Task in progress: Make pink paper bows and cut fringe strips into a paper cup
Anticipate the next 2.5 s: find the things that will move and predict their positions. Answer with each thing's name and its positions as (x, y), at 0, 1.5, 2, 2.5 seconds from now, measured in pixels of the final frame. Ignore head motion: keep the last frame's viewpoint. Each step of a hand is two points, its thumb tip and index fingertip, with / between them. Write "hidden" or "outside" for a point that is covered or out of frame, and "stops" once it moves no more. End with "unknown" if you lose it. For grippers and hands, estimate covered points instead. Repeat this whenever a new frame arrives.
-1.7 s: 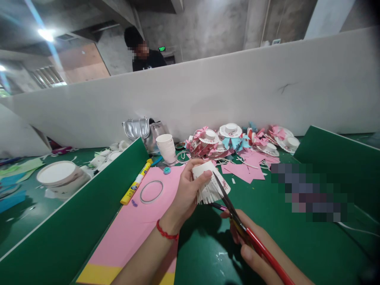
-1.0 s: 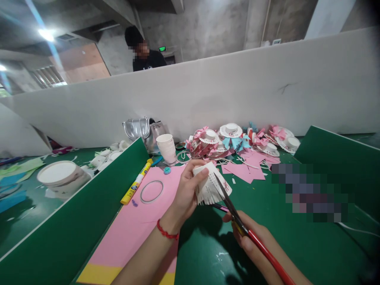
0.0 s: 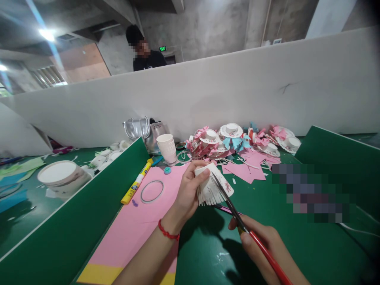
white fringed paper cup: (213, 184) (190, 168) (198, 174) (194, 185)
scissors with red and yellow handles: (244, 227) (234, 240) (235, 245) (235, 245)
left hand: (210, 170)/(205, 166) (187, 153)/(183, 152) (196, 160)/(191, 155) (195, 160)/(195, 159)
right hand: (236, 230)/(229, 240) (244, 263)/(228, 233) (305, 172)/(303, 173) (282, 182)/(283, 172)

